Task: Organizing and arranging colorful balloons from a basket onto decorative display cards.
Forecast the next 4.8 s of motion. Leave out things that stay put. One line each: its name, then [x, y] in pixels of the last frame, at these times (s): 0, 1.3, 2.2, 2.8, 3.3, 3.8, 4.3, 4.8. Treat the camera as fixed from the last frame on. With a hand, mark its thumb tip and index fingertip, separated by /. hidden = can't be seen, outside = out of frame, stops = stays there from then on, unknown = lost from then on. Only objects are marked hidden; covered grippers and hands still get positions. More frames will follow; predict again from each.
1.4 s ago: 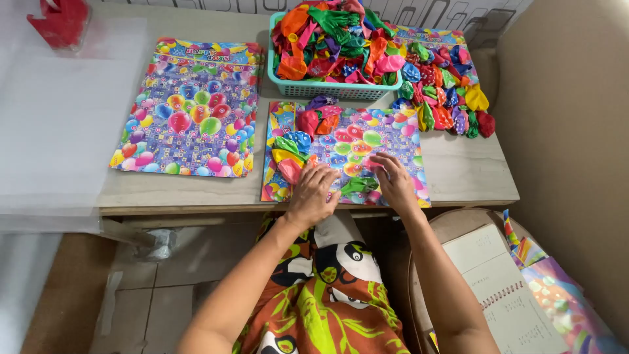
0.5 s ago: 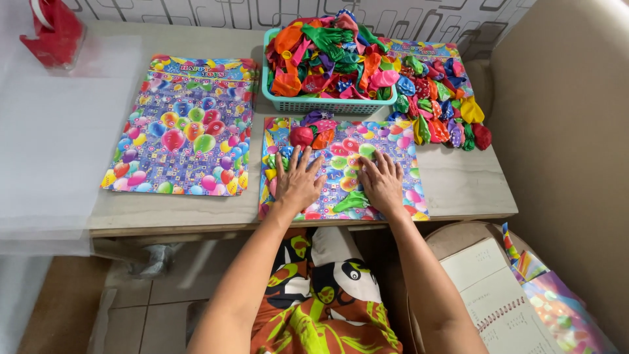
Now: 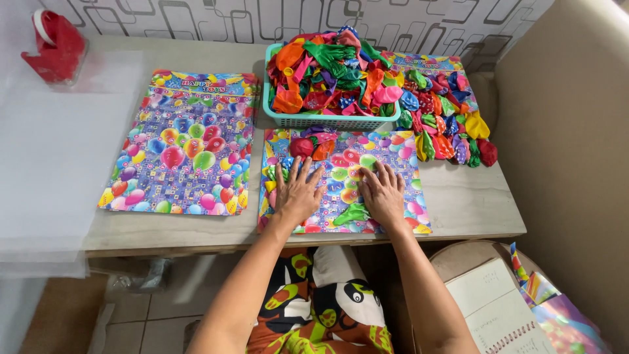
pink balloon: [387, 95] [385, 93] [366, 190] [347, 196] [340, 201] stops
left hand: [323, 187]/[322, 170] [298, 136]/[306, 133] [343, 180]/[345, 171] [318, 226]/[327, 203] [324, 208]/[320, 210] stops
right hand: [360, 184]/[362, 170] [394, 93]/[397, 91] [375, 177]/[372, 169] [336, 197]/[337, 194] [334, 204]/[331, 196] [335, 204]/[336, 206] [332, 209]/[330, 202] [334, 208]/[331, 200]

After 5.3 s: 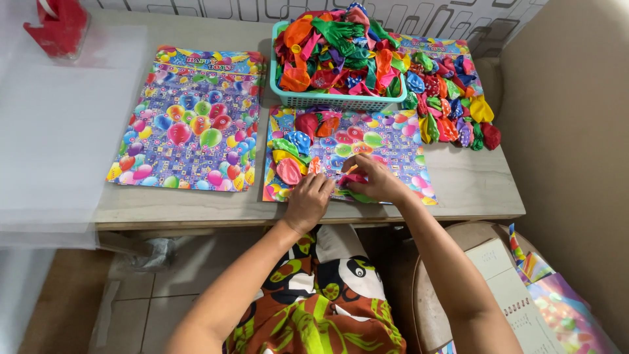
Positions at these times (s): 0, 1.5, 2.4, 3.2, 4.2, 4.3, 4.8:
dark green balloon: hidden hidden [390, 85] [385, 66] [355, 165] [347, 170] [342, 174]
left hand: [331, 186]/[329, 187] [346, 154]/[345, 138] [331, 115]/[337, 97] [328, 127]/[333, 96] [333, 208]/[337, 178] [330, 204]/[335, 182] [330, 189]/[324, 193]
right hand: [346, 187]/[345, 171] [361, 180]/[365, 163] [385, 87]/[378, 78] [382, 74]/[380, 66] [346, 170]/[349, 168] [341, 174]/[345, 172] [339, 177]/[342, 173]

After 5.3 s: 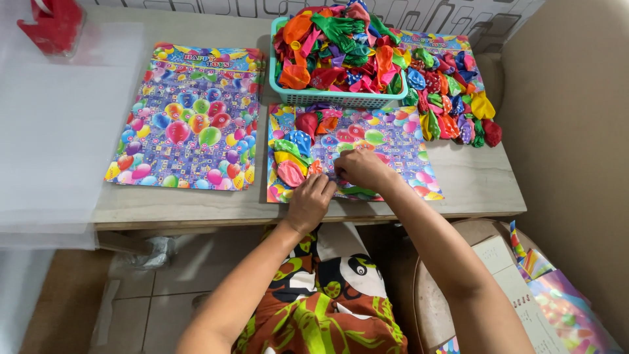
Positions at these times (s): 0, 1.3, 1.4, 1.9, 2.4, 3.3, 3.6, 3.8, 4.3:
dark green balloon: [339, 174] [343, 170] [346, 168] [362, 165] [363, 182] stops
left hand: [333, 184]/[329, 191] [329, 185]/[326, 194] [330, 186]/[326, 195] [333, 192]/[328, 179] [329, 183]/[327, 166] [320, 133]/[328, 121] [322, 131]/[322, 109] [320, 129]/[324, 110] [323, 105]/[330, 80]
right hand: [342, 173]/[341, 174] [340, 176]/[337, 173] [342, 176]/[334, 170] [381, 149]/[370, 144] [387, 167]/[384, 151] [374, 114]/[370, 107] [393, 97]/[388, 89] stops

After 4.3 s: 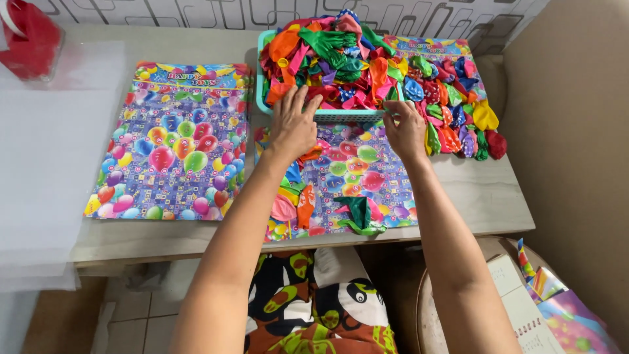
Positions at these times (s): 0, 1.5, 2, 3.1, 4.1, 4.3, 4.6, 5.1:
dark blue polka-dot balloon: [347, 94] [373, 59] [363, 98] [348, 184] [334, 187] [332, 187] stops
left hand: [312, 125]/[319, 99] [315, 94]/[307, 80] [349, 111]/[338, 84] [307, 158]/[314, 136] [329, 219]/[327, 226] stops
right hand: [383, 114]/[383, 105] [382, 41]/[384, 47] [377, 81]/[378, 79] [346, 180]/[343, 174] [333, 185]/[334, 182] [333, 186]/[333, 187] [333, 186]/[327, 180] [330, 183]/[326, 174]

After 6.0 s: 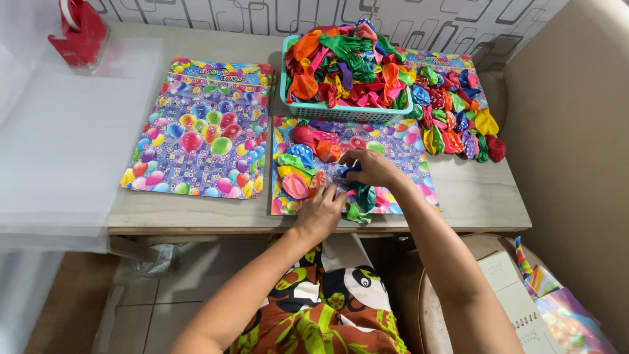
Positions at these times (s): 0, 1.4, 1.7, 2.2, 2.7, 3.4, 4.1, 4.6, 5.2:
dark red balloon: hidden hidden hidden hidden [366, 98] [378, 126] [363, 160] [351, 163] [344, 166]
left hand: [338, 203]/[341, 200] [313, 150]/[312, 135] [313, 150]/[313, 134] [315, 149]/[314, 134] [317, 151]/[317, 132] [335, 153]/[342, 145] [330, 165]/[338, 149] [335, 209]/[339, 202] [342, 198]/[337, 206]
right hand: [349, 177]/[342, 164] [359, 163]/[364, 148] [359, 163]/[365, 148] [370, 123]/[367, 111] [371, 84]/[364, 82] [375, 111]/[378, 102] [351, 163]/[353, 160] [342, 164]/[340, 159] [341, 168]/[339, 170]

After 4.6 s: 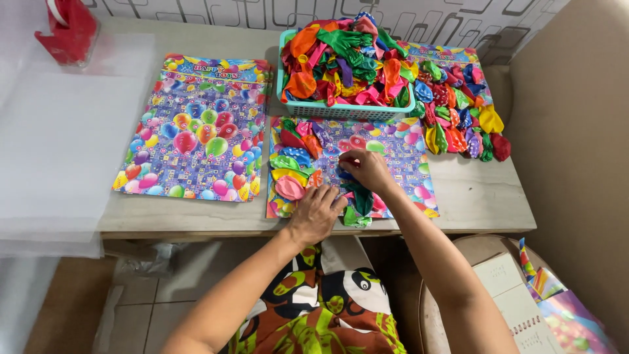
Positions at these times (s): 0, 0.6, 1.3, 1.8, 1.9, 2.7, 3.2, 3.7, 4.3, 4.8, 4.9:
left hand: [334, 211]/[338, 205] [341, 201]/[336, 209] [343, 203]/[338, 210] [345, 202]/[339, 212] [345, 201]/[340, 212] [340, 199]/[337, 208] [326, 181]/[331, 166] [321, 183]/[322, 166] [328, 184]/[329, 169] [327, 179]/[330, 165] [322, 176]/[327, 164]
right hand: [341, 164]/[339, 159] [340, 169]/[338, 170] [346, 169]/[343, 173] [346, 172]/[343, 172] [348, 170]/[346, 169] [351, 171]/[342, 158] [365, 160]/[360, 151] [348, 172]/[343, 168] [347, 176]/[347, 170] [358, 175]/[353, 162] [370, 169]/[365, 160]

